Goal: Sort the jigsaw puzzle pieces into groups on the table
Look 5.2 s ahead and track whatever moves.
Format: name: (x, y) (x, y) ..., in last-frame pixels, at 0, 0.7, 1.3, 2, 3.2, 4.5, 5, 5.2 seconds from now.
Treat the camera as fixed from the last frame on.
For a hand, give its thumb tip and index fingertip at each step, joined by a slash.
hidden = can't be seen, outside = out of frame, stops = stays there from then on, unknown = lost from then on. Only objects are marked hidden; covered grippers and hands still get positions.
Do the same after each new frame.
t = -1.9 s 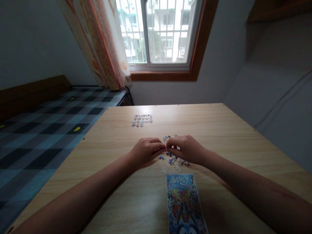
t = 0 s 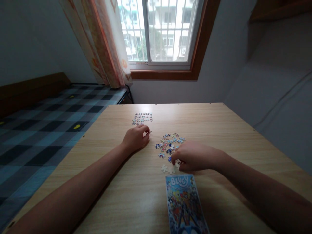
pale blue jigsaw piece: (150, 132) (147, 135) (149, 133) (155, 132) stops
dark blue and purple jigsaw piece: hidden (177, 144) (182, 129) stops
pale multicolored jigsaw piece: hidden hidden hidden hidden hidden (159, 144) (147, 133) (147, 134)
left hand: (148, 133)/(148, 134) (145, 136)/(146, 137) (149, 134)/(145, 137) (151, 135)/(153, 131) (151, 139)/(156, 139) (159, 146)/(158, 146) (145, 131)/(146, 129) (147, 137)/(146, 140)
right hand: (184, 166)/(174, 166) (179, 149)/(179, 149) (185, 130)/(182, 131) (185, 130)/(180, 130) (184, 128)/(179, 129) stops

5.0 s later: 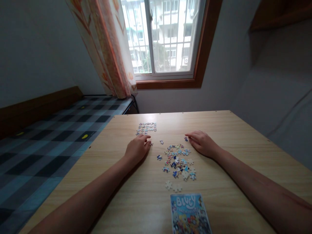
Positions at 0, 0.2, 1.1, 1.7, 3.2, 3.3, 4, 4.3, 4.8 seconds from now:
dark blue and purple jigsaw piece: (186, 139) (186, 139) (186, 139) (186, 139) (184, 138) (182, 139) (155, 135) stops
pale multicolored jigsaw piece: (152, 144) (152, 146) (150, 134) stops
left hand: (150, 142)/(151, 140) (152, 148)/(150, 151) (151, 141)/(149, 135) (152, 140)/(150, 134) (164, 152)/(162, 155) (163, 152)/(161, 155) (161, 151)/(159, 155) (161, 151)/(159, 155) (158, 152)/(158, 156)
right hand: (190, 140)/(185, 137) (191, 140)/(185, 137) (191, 141)/(184, 137) (191, 140)/(185, 137) (191, 141)/(184, 140) (190, 142)/(183, 140) (159, 138)/(156, 135) (159, 138)/(156, 134) (168, 126)/(163, 123)

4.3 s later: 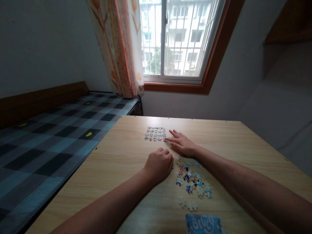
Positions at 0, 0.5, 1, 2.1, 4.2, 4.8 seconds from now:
left hand: (173, 159)/(169, 163) (169, 160)/(168, 164) (169, 161)/(168, 162) (152, 149)/(150, 152) (162, 150)/(155, 157) (167, 160)/(156, 165)
right hand: (169, 144)/(165, 139) (180, 133)/(174, 128) (213, 137)/(210, 132) (206, 141)/(202, 133) unknown

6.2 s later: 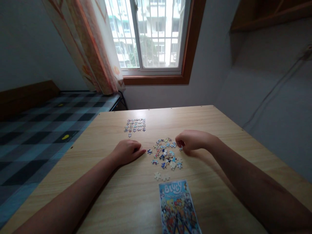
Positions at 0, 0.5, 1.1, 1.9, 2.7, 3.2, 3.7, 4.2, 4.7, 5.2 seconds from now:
pale blue jigsaw piece: (130, 135) (130, 135) (129, 135) (129, 135) (123, 137) stops
light turquoise jigsaw piece: hidden hidden hidden (173, 147) (180, 126) (178, 126) (154, 147) (145, 159) (147, 160) (141, 156)
left hand: (145, 151)/(134, 155) (144, 151)/(135, 156) (132, 143)/(130, 141) (133, 142)/(129, 141) (123, 140)/(122, 143) (129, 142)/(130, 140) (147, 153)/(148, 152) (137, 145)/(138, 148) (141, 167)/(142, 170) (139, 170)/(138, 167)
right hand: (188, 148)/(182, 149) (177, 154)/(172, 154) (179, 152)/(175, 154) (179, 151)/(177, 153) (182, 127)/(182, 127) (179, 127)/(178, 126) (158, 147)/(154, 145) (149, 153)/(148, 152) (178, 126)/(177, 126) (177, 128)/(176, 129)

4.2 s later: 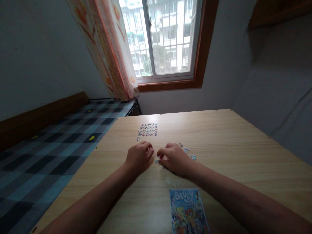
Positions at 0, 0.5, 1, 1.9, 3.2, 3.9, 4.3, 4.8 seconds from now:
light turquoise jigsaw piece: (157, 162) (159, 163) (153, 159) (143, 139) stops
left hand: (150, 148)/(151, 151) (153, 169)/(154, 172) (151, 172)/(151, 169) (148, 147)/(144, 143) (161, 163)/(155, 165) (162, 164)/(163, 166) (160, 165)/(162, 167) (160, 166)/(159, 168)
right hand: (161, 156)/(160, 156) (190, 130)/(189, 131) (189, 132)/(188, 133) (187, 133)/(187, 135) (183, 161)/(181, 162) (183, 161)/(184, 162) (180, 170)/(176, 171) (181, 172)/(176, 173)

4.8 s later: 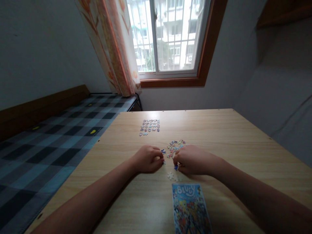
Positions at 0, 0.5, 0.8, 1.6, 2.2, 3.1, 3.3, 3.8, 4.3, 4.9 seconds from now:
violet-blue jigsaw piece: hidden hidden hidden (173, 158) (170, 152) (152, 142) (152, 142) (153, 142) (151, 137) (150, 134)
left hand: (162, 161)/(161, 163) (160, 155)/(156, 159) (159, 153)/(151, 157) (161, 152)/(156, 156) (166, 157)/(169, 151) (151, 143)/(151, 141) (151, 143)/(151, 142) (151, 143)/(151, 141) (151, 145)/(151, 140) (151, 143)/(150, 136)
right hand: (183, 167)/(178, 168) (181, 167)/(179, 165) (183, 167)/(175, 168) (177, 160)/(175, 160) (169, 158)/(164, 140) (185, 162)/(185, 164) (182, 165)/(183, 166) (180, 168)/(182, 168) (182, 169)/(178, 170) (169, 143)/(166, 145)

